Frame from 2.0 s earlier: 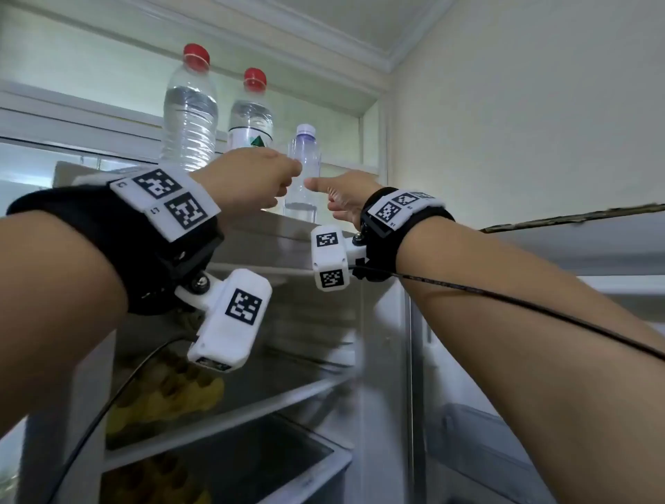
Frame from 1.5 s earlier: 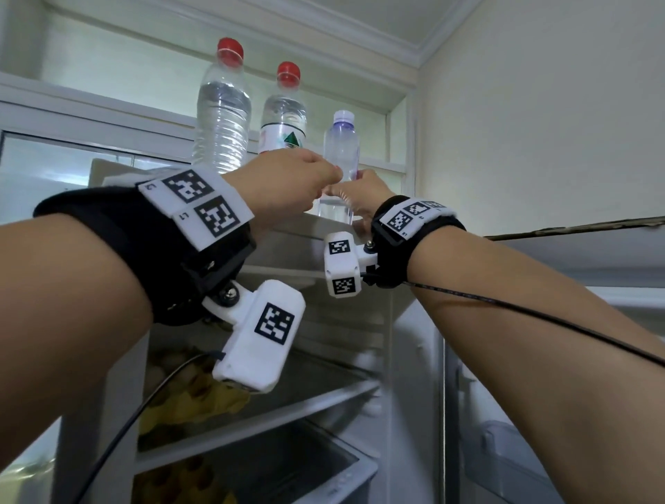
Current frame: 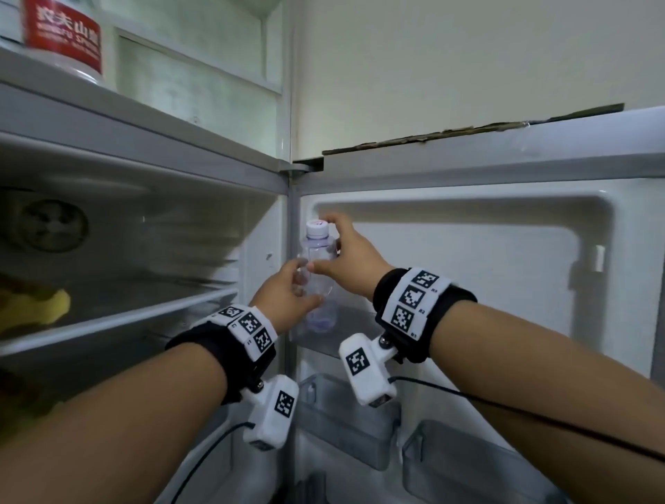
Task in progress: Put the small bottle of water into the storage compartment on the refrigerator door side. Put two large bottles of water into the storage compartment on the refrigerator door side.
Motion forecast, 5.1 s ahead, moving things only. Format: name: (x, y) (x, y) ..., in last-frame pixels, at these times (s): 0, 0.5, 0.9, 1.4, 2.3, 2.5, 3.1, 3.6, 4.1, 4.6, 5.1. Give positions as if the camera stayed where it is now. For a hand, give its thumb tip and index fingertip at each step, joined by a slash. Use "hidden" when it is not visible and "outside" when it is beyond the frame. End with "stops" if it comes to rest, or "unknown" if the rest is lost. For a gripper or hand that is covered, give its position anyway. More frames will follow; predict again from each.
small purple-tinted bottle with white cap: (319, 276) (321, 289) (316, 294) stops
unlabelled clear water bottle with red cap: outside outside outside outside outside outside outside outside (257, 229) (384, 329) (411, 365)
red-labelled water bottle with red cap: (62, 31) (62, 31) (62, 31) (62, 31) (62, 31) (62, 31) outside outside (407, 265) (529, 381) (523, 424)
left hand: (324, 298)/(310, 264) (308, 307)/(301, 281) (272, 198)/(264, 173) outside outside outside outside outside (298, 270)/(255, 216) (427, 378)/(387, 324) (445, 408)/(410, 356)
right hand: (307, 265)/(319, 222) (309, 264)/(329, 243) (270, 168)/(289, 164) outside/(153, 18) outside/(43, 15) outside/(44, 23) outside outside (373, 308)/(408, 234) (480, 386)/(539, 338) (482, 418)/(531, 376)

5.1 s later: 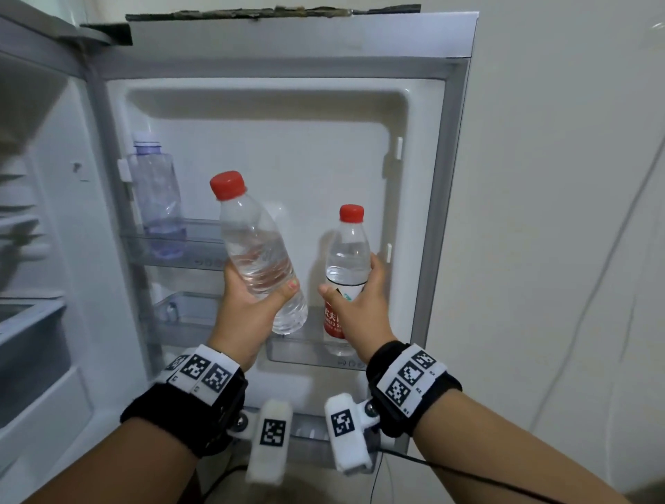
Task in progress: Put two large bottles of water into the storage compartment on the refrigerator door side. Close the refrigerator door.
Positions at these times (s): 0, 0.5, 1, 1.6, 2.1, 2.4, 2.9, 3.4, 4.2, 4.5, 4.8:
unlabelled clear water bottle with red cap: (259, 256) (294, 271) (295, 286) (274, 296) (274, 296) (274, 296) (274, 296) (274, 296) hidden hidden hidden
red-labelled water bottle with red cap: (346, 281) (345, 289) (346, 288) (343, 298) (308, 332) (308, 332) (308, 332) (308, 332) hidden hidden hidden
refrigerator door: (286, 234) (286, 234) (286, 234) (286, 234) (286, 234) (282, 264) (253, 306) (61, 368) outside outside outside
left hand: (293, 287)/(261, 251) (325, 293)/(292, 259) (320, 317)/(294, 270) (307, 336)/(311, 340) (289, 352)/(293, 361) (264, 344)/(269, 347) (187, 378)/(196, 377) unknown
right hand: (321, 287)/(356, 249) (324, 288)/(373, 239) (330, 302)/(378, 256) (336, 305)/(380, 264) (444, 257)/(465, 244) (472, 245)/(454, 246) (445, 313)/(439, 298) outside/(170, 420) unknown

